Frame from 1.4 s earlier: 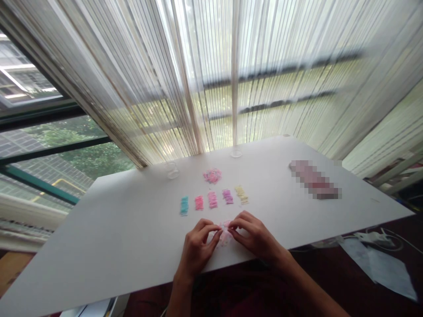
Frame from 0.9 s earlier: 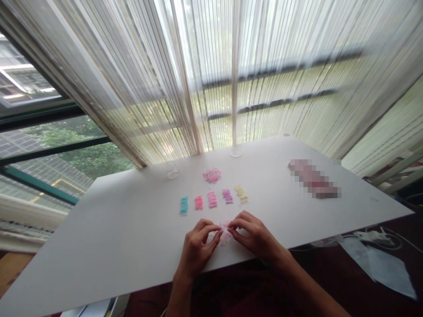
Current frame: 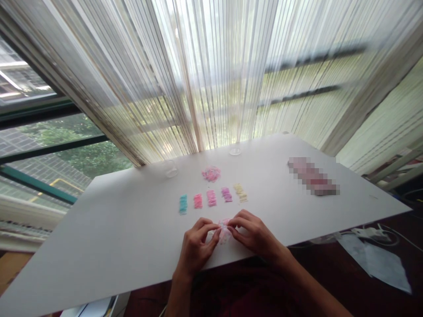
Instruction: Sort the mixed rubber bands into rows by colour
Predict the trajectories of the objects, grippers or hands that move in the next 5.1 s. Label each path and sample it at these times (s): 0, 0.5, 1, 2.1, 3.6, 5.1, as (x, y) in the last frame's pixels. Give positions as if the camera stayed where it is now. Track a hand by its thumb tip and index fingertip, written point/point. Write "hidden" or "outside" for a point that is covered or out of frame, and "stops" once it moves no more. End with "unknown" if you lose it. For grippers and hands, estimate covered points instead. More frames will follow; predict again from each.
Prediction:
light pink rubber band: (223, 226) (212, 219) (209, 215) (213, 207) stops
left hand: (219, 231)/(221, 229) (208, 224)/(211, 222) (206, 218)/(208, 216) (208, 218)/(213, 210) (212, 228)/(215, 229) (213, 229)/(217, 228)
right hand: (230, 227)/(227, 228) (232, 223)/(227, 224) (231, 224)/(227, 225) (231, 225)/(226, 226) (236, 217)/(232, 218) (235, 218)/(231, 220)

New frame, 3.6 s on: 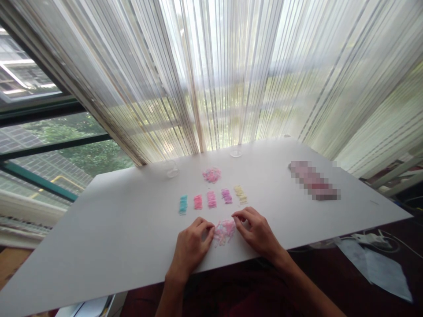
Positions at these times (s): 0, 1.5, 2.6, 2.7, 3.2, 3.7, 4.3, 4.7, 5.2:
teal rubber band: hidden (217, 228) (182, 218) (182, 217) (184, 216) stops
left hand: (211, 230)/(214, 231) (213, 231)/(216, 230) (177, 220)/(178, 220) (178, 220)/(179, 219) (180, 225)/(183, 221) (181, 220)/(183, 216) (206, 230)/(210, 226) (217, 234)/(220, 228) (215, 232)/(219, 230)
right hand: (236, 219)/(232, 220) (234, 220)/(231, 222) (231, 225)/(229, 228) (231, 225)/(229, 228) (230, 225)/(229, 228) (230, 225)/(229, 228) (234, 219)/(230, 220) (235, 223)/(227, 220) (230, 224)/(225, 222)

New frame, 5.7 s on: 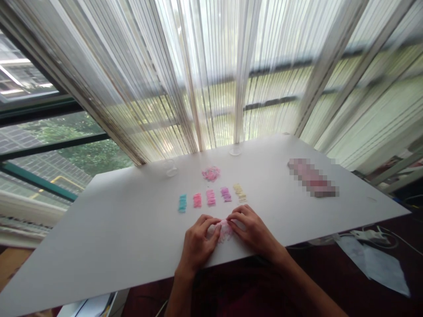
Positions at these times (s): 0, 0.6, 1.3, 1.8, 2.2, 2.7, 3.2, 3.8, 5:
light pink rubber band: (223, 221) (223, 222) (224, 222) (223, 224) (211, 210) stops
left hand: (219, 228)/(222, 224) (219, 228)/(222, 225) (220, 229)/(222, 225) (219, 230)/(220, 228) (207, 212)/(208, 211) (205, 210)/(207, 209) (207, 216)/(211, 213) (210, 215)/(213, 211) (215, 234)/(217, 230)
right hand: (230, 222)/(226, 223) (230, 223)/(226, 224) (231, 223)/(227, 224) (230, 223)/(227, 225) (231, 221)/(228, 223) (231, 222)/(228, 224) (231, 222)/(227, 224) (230, 222)/(227, 225) (226, 236)/(222, 230)

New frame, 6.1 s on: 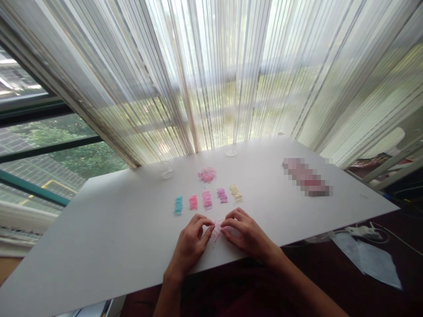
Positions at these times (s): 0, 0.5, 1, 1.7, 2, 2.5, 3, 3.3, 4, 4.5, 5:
bright pink rubber band: (216, 225) (211, 224) (218, 225) (194, 216) (194, 213) stops
left hand: (213, 228)/(214, 228) (208, 227)/(209, 227) (214, 228)/(214, 228) (192, 218)/(193, 218) (189, 215)/(190, 215) (193, 222)/(196, 218) (192, 217)/(194, 212) (196, 218)/(198, 212) (196, 218)/(198, 213) (196, 223)/(199, 219) (194, 219)/(197, 211)
right hand: (224, 229)/(220, 230) (225, 230)/(222, 230) (224, 228)/(220, 228) (225, 226)/(222, 227) (225, 225)/(223, 228) (225, 225)/(223, 228) (225, 225)/(223, 228) (225, 225)/(223, 228) (225, 225)/(223, 228) (232, 218)/(226, 218) (230, 219)/(225, 221)

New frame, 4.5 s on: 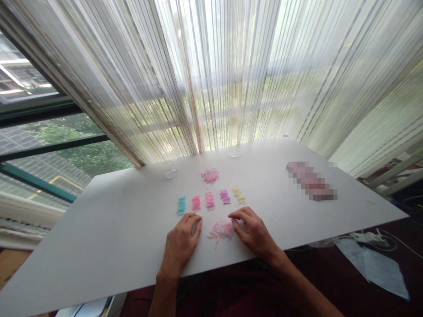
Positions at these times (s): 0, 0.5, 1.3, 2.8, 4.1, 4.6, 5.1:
purple rubber band: hidden hidden hidden (220, 226) (220, 224) (210, 208) (225, 205)
left hand: (198, 223)/(202, 219) (197, 219)/(199, 211) (210, 232)/(212, 231) (216, 232)/(219, 228) (215, 227)/(217, 226) (205, 210)/(206, 209) (221, 205)/(221, 205)
right hand: (234, 219)/(228, 219) (233, 220)/(228, 222) (229, 232)/(223, 231) (227, 227)/(223, 228) (227, 225)/(222, 227) (228, 224)/(224, 225) (241, 209)/(238, 208)

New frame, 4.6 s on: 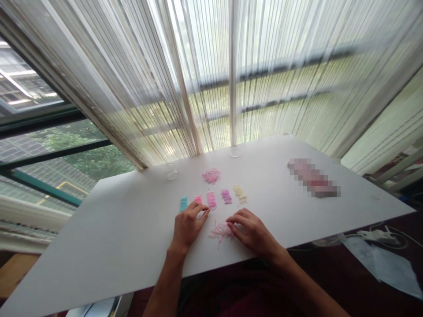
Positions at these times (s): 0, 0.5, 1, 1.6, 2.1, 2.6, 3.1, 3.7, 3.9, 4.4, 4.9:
purple rubber band: (211, 209) (227, 205) (228, 207) (231, 206) (229, 205) stops
left hand: (207, 210)/(208, 210) (223, 205)/(223, 205) (224, 206)/(224, 204) (210, 227)/(212, 228) (211, 228)/(213, 229) (212, 230)/(215, 225) (213, 220)/(213, 222) (213, 218)/(214, 221) (212, 217)/(214, 220) (223, 220)/(227, 222) (218, 224)/(219, 222)
right hand: (230, 224)/(225, 225) (243, 209)/(239, 208) (240, 211)/(236, 210) (239, 212)/(233, 209) (239, 211)/(229, 205) (234, 215)/(228, 215) (232, 217)/(226, 216) (232, 217)/(226, 217) (232, 217)/(226, 217) (229, 218)/(227, 221) (229, 219)/(227, 223)

